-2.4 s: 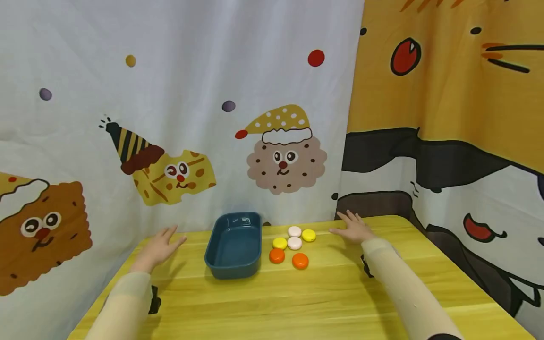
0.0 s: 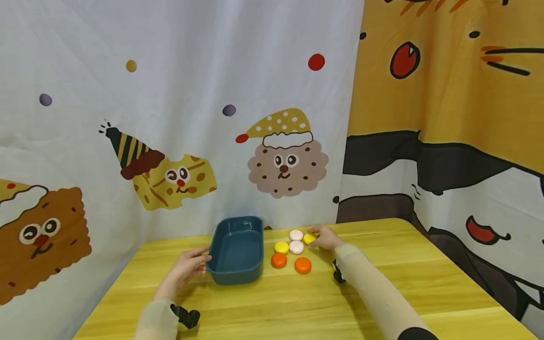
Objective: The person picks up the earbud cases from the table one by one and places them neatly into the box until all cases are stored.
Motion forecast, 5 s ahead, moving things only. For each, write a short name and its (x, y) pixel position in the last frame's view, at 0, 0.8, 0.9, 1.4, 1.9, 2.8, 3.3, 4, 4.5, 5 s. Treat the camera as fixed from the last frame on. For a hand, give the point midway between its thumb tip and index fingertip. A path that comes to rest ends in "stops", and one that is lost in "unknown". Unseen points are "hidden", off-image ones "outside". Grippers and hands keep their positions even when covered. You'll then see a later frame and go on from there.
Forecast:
round yellow earbud case: (310, 239) (309, 239) (310, 238) (314, 233) (308, 229) (297, 227) (290, 225) (285, 220) (281, 215) (274, 211)
right hand: (310, 240) (310, 241) (310, 240) (315, 237) (308, 232) (297, 229) (291, 227) (284, 222) (280, 216) (273, 213)

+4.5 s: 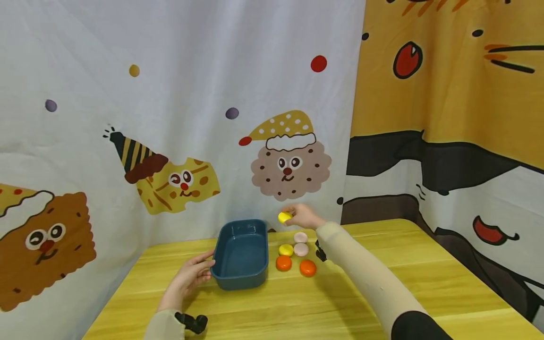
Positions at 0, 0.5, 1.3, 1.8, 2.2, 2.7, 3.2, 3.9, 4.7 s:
round yellow earbud case: (285, 217) (278, 213) (273, 212) (265, 215) (259, 216) (253, 217) (250, 218) (243, 221) (239, 222)
right hand: (284, 219) (277, 216) (272, 215) (264, 216) (259, 218) (253, 219) (248, 221) (243, 224) (238, 224)

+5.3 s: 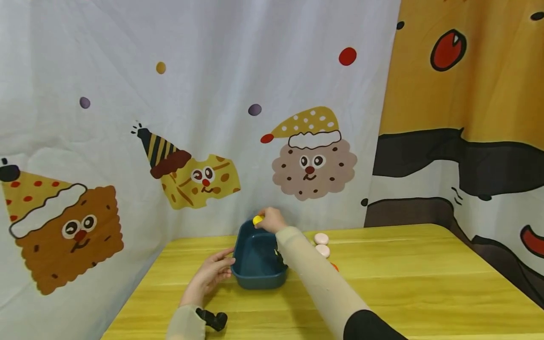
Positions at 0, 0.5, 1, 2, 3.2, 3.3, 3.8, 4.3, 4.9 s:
round yellow earbud case: (258, 220) (254, 224) (255, 225) (254, 238) stops
right hand: (257, 223) (254, 226) (255, 226) (255, 230) (269, 213) (273, 213) (303, 223) (322, 242) (330, 253)

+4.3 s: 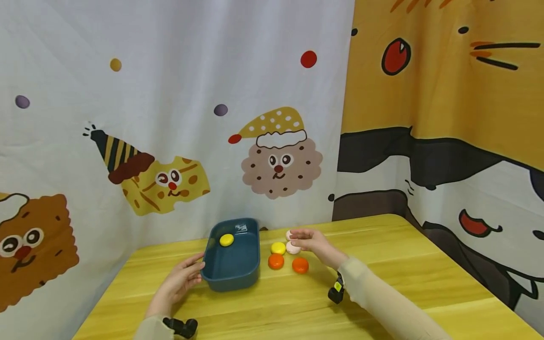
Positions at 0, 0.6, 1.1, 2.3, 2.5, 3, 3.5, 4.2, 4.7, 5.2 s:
round orange earbud case: (300, 265) (300, 265) (300, 265) (300, 266) (301, 266) (300, 266) (301, 261) (302, 251) (300, 246) (299, 240)
right hand: (292, 238) (301, 248) (301, 258) (301, 268) (301, 268) (300, 268) (299, 263) (302, 253) (301, 248) (300, 242)

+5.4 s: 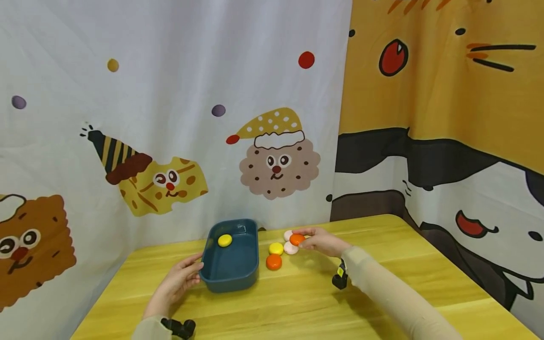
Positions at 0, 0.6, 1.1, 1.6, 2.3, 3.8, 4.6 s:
round orange earbud case: (297, 239) (298, 236) (296, 232) (295, 229) (291, 224) (288, 210) (281, 209)
right hand: (297, 241) (298, 238) (297, 234) (295, 231) (292, 225) (287, 211) (280, 209)

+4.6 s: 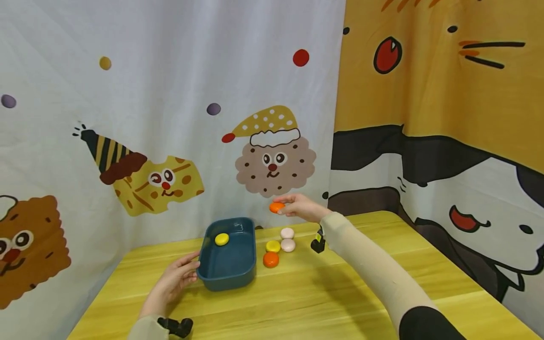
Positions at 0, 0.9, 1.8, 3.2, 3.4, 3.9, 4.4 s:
round orange earbud case: (277, 207) (268, 209) (258, 208) (247, 214) (246, 214) (245, 214) (242, 214)
right hand: (276, 207) (267, 211) (257, 209) (246, 213) (245, 214) (244, 214) (240, 215)

